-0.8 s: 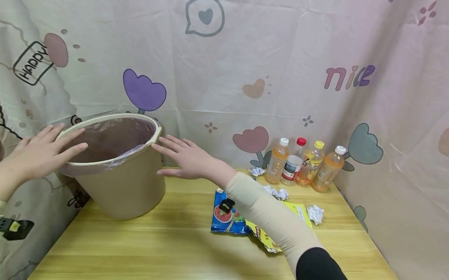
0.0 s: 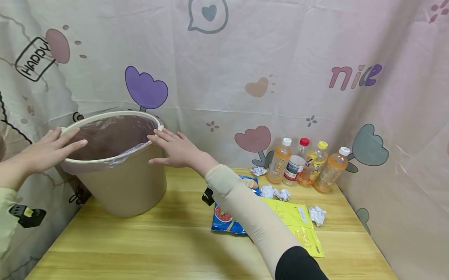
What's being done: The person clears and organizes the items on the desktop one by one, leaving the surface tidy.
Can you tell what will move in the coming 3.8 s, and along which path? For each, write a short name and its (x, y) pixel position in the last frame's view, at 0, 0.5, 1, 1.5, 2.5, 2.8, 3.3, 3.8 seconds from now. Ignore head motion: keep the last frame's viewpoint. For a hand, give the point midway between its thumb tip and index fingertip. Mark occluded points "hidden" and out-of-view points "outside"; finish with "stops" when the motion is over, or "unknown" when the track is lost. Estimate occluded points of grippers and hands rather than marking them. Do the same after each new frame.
beige trash bin with plastic liner: (117, 163) (123, 163) (132, 164) (141, 166) (169, 167) (177, 166) (184, 166) (184, 166)
left hand: (69, 133) (77, 135) (87, 135) (98, 137) (133, 138) (142, 137) unknown
right hand: (141, 149) (150, 152) unknown

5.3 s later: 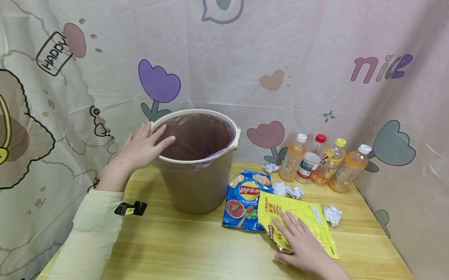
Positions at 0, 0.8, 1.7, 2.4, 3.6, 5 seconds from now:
yellow snack bag: (295, 223) (296, 223) (299, 215) (305, 208) (296, 167) (241, 134)
right hand: (269, 239) (277, 238) (283, 226) (297, 212) (294, 175) (228, 141)

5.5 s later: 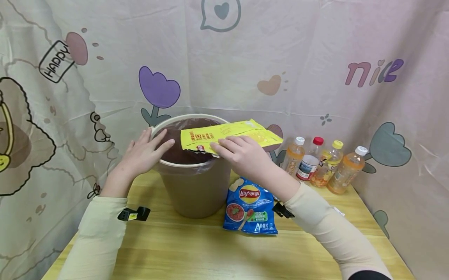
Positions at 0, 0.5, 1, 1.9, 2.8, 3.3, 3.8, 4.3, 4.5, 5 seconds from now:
yellow snack bag: (229, 137) (224, 140) (217, 141) hidden (215, 153) stops
right hand: (210, 152) (194, 163) (186, 166) (196, 159) (241, 167) (263, 184) (266, 207) (259, 223) (257, 227) (253, 226)

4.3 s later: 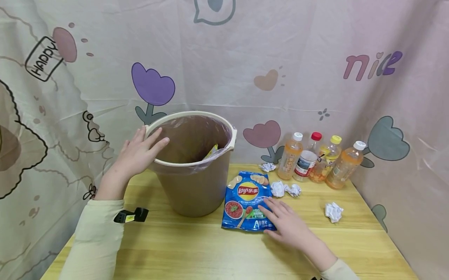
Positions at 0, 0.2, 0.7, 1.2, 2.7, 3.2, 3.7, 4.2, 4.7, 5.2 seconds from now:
blue Lay's chip bag: (248, 201) (248, 201) (248, 201) (248, 201) (247, 193) (248, 193) (252, 194) (255, 194) (259, 191) (266, 183)
right hand: (258, 221) (255, 224) (252, 224) (250, 224) (250, 218) (252, 213) (257, 210) (260, 208) (265, 205) (273, 202)

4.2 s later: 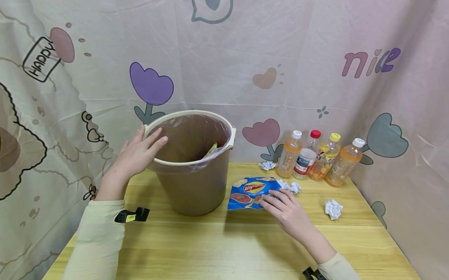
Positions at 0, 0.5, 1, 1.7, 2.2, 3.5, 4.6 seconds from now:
blue Lay's chip bag: (254, 193) (258, 189) (265, 181) (278, 163) (275, 156) (233, 155) (217, 149)
right hand: (260, 207) (265, 204) (272, 201) (287, 189) (286, 184) (259, 165) (248, 140)

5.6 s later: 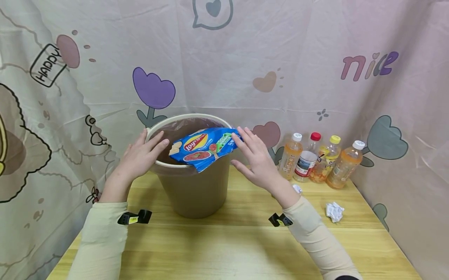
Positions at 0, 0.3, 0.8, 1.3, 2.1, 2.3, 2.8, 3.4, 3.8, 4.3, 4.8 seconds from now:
right hand: (228, 148) (225, 151) (230, 157) (244, 165) (266, 180) (268, 182) (271, 187) (272, 188) (273, 187) (275, 189) (275, 191)

